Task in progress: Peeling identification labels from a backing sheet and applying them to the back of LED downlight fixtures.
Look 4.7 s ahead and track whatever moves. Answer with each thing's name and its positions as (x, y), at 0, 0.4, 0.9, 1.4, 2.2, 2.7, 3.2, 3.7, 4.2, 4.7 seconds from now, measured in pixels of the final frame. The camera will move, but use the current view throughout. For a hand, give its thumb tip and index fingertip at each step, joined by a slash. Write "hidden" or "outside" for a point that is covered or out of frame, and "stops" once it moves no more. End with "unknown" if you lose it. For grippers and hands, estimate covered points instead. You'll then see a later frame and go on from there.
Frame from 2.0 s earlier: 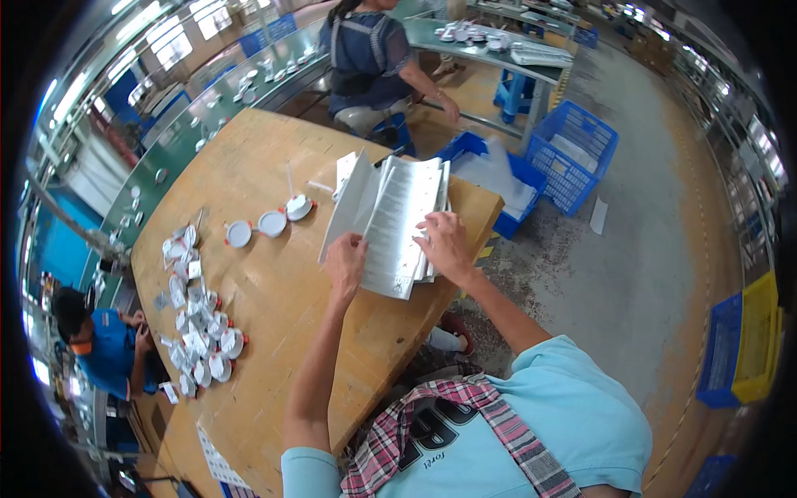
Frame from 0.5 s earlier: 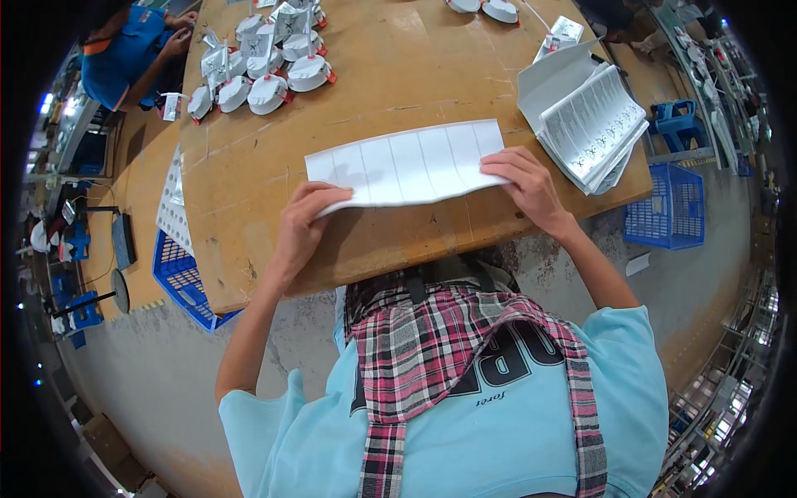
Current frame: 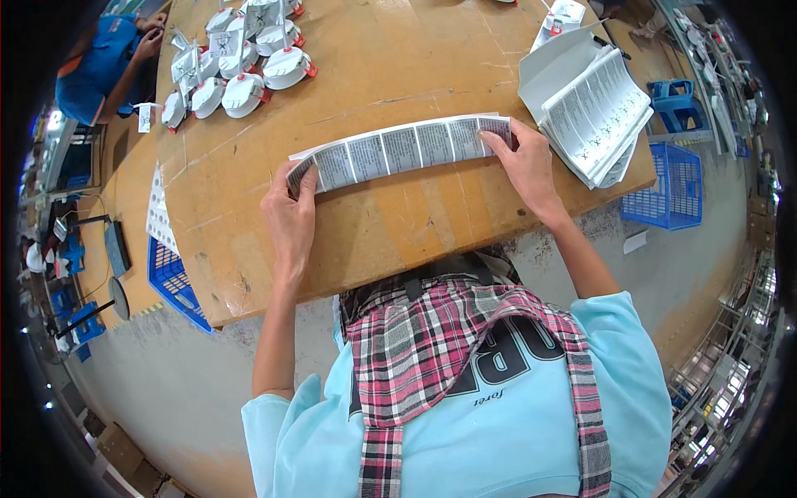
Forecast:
silver label sheet with white backing: (400, 149) (399, 151) (398, 153) (396, 153) (398, 150) (397, 148) (398, 144) (401, 139) (395, 145) (388, 135)
left hand: (314, 168)/(311, 170) (311, 173)/(287, 155) (310, 177)/(286, 155) (313, 171)/(292, 148) (314, 169)/(306, 156) (330, 182)/(376, 163) (314, 190)/(361, 173) (316, 205)/(352, 182) (316, 199)/(350, 173) (326, 181)/(332, 160)
right hand: (483, 134)/(493, 131) (480, 136)/(501, 118) (482, 138)/(494, 122) (485, 138)/(493, 124) (485, 136)/(493, 123) (483, 133)/(491, 121) (484, 131)/(494, 116) (405, 191)/(375, 178) (523, 188)/(507, 161) (405, 171)/(395, 153)

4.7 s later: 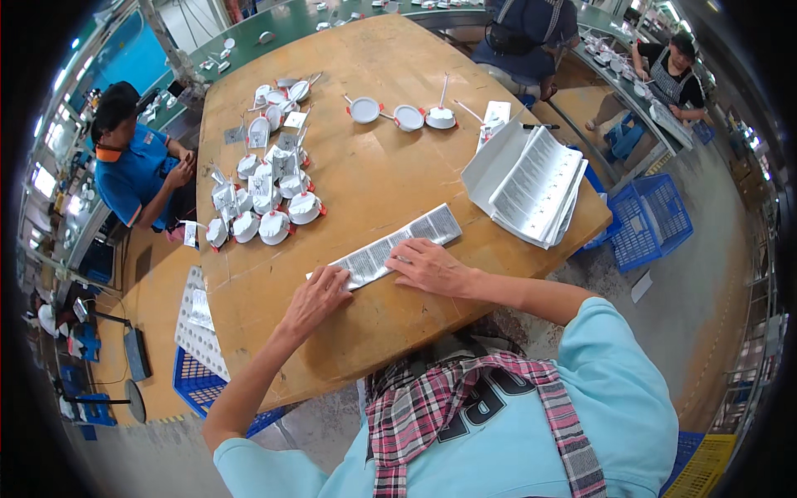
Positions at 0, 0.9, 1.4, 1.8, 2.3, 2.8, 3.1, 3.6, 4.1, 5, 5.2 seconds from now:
silver label sheet with white backing: (386, 253) (400, 280) (366, 283) (394, 281) (441, 251) (430, 251) (432, 250) (440, 260) (443, 264) (455, 261) (456, 260)
white round LED downlight with red clips: (364, 110) (364, 110) (364, 110) (364, 110) (364, 110) (356, 114) (346, 139) (332, 255) (324, 252) stops
left hand: (344, 294)/(347, 277) (324, 297)/(317, 301) (281, 285)/(276, 285) (326, 235)/(313, 204) (380, 192)/(363, 161) (375, 124)/(359, 100) (347, 130)/(341, 127) (325, 264)/(305, 236) (390, 223)/(374, 205) (390, 216)/(392, 220) (392, 216)/(395, 222)
right hand: (402, 278)/(393, 265) (437, 253)/(440, 250) (478, 185)/(471, 197) (381, 240)/(377, 250) (443, 223)/(452, 191) (411, 259)/(406, 242) (415, 256)/(409, 239) (424, 255)/(418, 237) (422, 256)/(418, 239) (415, 222)/(412, 215) (409, 220)/(408, 217)

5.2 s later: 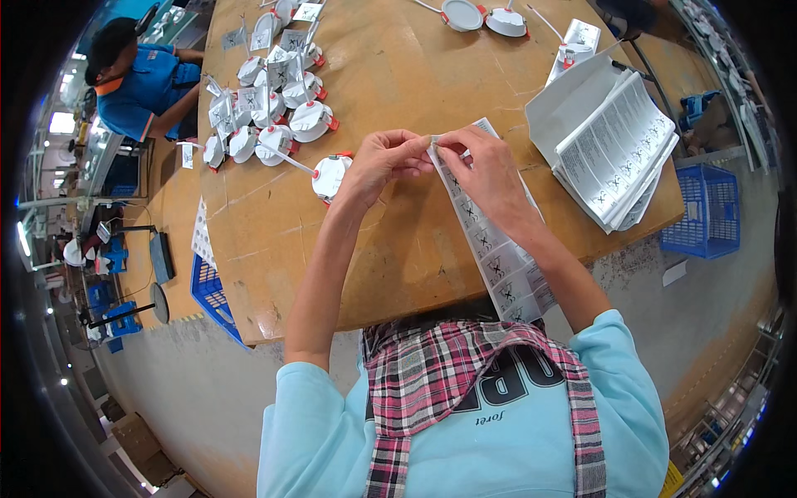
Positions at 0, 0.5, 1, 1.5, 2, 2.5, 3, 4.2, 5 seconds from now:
silver label sheet with white backing: (497, 224) (499, 223) (494, 223) (496, 223) (483, 216) (488, 218) (484, 212) stops
silver identification label: hidden hidden hidden hidden (468, 129) (491, 126) (638, 124) (445, 167) (410, 203)
left hand: (425, 141)/(428, 147) (424, 143)/(433, 146) (426, 147)/(430, 152) (431, 148)/(432, 152) (409, 149)/(401, 137) (475, 212)/(443, 155) (491, 179)/(461, 112) (368, 184)/(324, 157) (339, 196)/(347, 166)
right hand: (446, 150)/(446, 145) (449, 147)/(447, 145) (443, 155)/(443, 150) (447, 153)/(446, 149) (481, 131)/(473, 131) (503, 127)/(493, 125) (653, 138)/(643, 123) (454, 158)/(455, 157) (400, 194)/(393, 166)

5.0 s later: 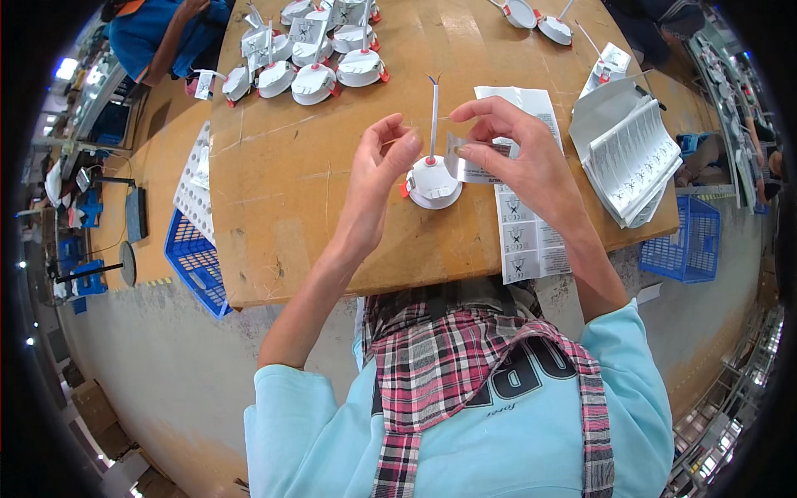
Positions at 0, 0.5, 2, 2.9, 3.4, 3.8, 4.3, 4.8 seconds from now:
white round LED downlight with red clips: (433, 182) (433, 182) (433, 182) (433, 182) (433, 182) (446, 176) (445, 177) (447, 190)
silver identification label: (474, 161) (444, 161) (442, 120) (444, 123) (448, 117) (460, 114) (457, 113) (450, 132)
left hand: (404, 136)/(398, 117) (428, 149)/(430, 148) (428, 112)/(422, 117) (430, 114)/(426, 117) (431, 118)/(423, 110) (453, 168)/(421, 124) (455, 168)/(422, 120) (423, 113)/(433, 90)
right hand: (467, 149)/(462, 122) (464, 149)/(455, 118) (465, 111)/(466, 93) (474, 109)/(478, 95) (450, 105)/(455, 108) (460, 98)/(466, 105) (452, 112)/(461, 107) (462, 120)/(468, 112)

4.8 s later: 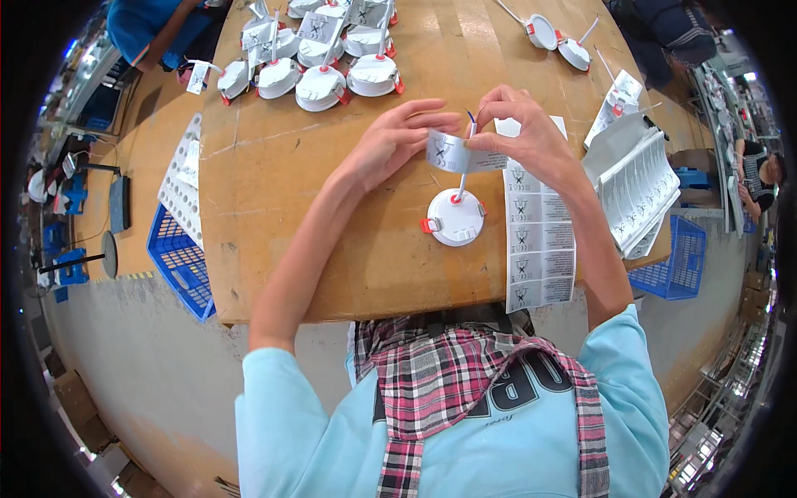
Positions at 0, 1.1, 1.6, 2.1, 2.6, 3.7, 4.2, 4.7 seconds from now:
white round LED downlight with red clips: (456, 217) (456, 209) (456, 204) (458, 202) (458, 202) (463, 201) stops
silver identification label: (460, 153) (460, 147) (457, 138) (460, 135) (458, 133) (463, 133) (459, 133) (455, 135)
left hand: (432, 130)/(442, 104) (458, 147)/(461, 146) (447, 137)/(450, 137) (447, 137)/(454, 136) (446, 137)/(454, 134) (435, 126)/(450, 128) (445, 129)/(443, 135) (439, 122)/(436, 133)
right hand: (473, 143)/(479, 134) (482, 144)/(490, 138) (486, 133)/(487, 131) (489, 126)/(488, 126) (486, 123)/(486, 124) (486, 125)/(487, 124) (480, 124)/(482, 126) (477, 126)/(478, 125)

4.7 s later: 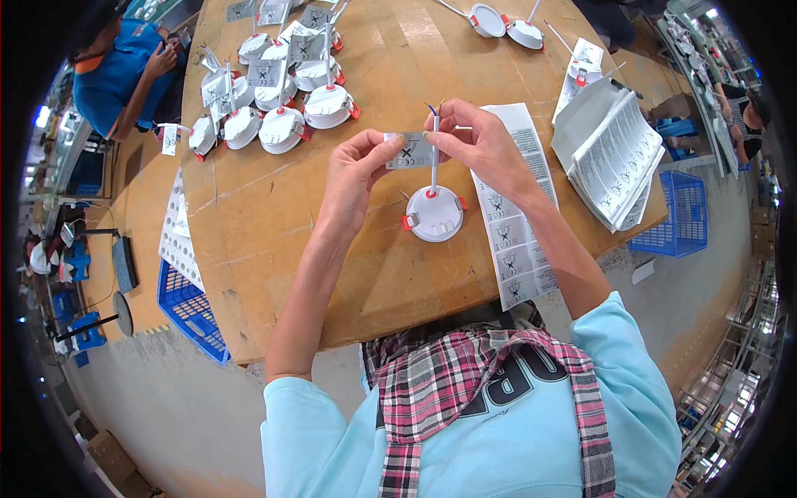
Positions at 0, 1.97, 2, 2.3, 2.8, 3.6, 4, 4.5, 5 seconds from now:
silver label sheet with white backing: (518, 209) (518, 209) (518, 209) (518, 209) (518, 209) (504, 203) (499, 210) (504, 219) (502, 218)
white round LED downlight with red clips: (433, 213) (380, 207) (371, 205) (288, 202) (277, 212) stops
white round LED downlight with red clips: (487, 20) (487, 20) (487, 20) (491, 19) (391, 158) (356, 195) stops
silver identification label: (408, 151) (333, 150) (323, 149) (231, 167) (222, 178) stops
left hand: (394, 140)/(394, 151) (387, 237)/(389, 202) (372, 234)/(372, 200) (301, 229)/(277, 192) (400, 179)/(384, 128) (436, 148)/(413, 126) (434, 124)/(426, 115) (452, 122)/(444, 113) (456, 133)/(446, 121)
right hand: (431, 136)/(433, 133) (429, 108)/(426, 99) (445, 87)/(446, 72) (476, 30)/(482, 9) (395, 141)/(389, 137) (501, 154)/(500, 148) (488, 163)/(489, 157) (477, 149)/(478, 138) (478, 150)/(487, 146)

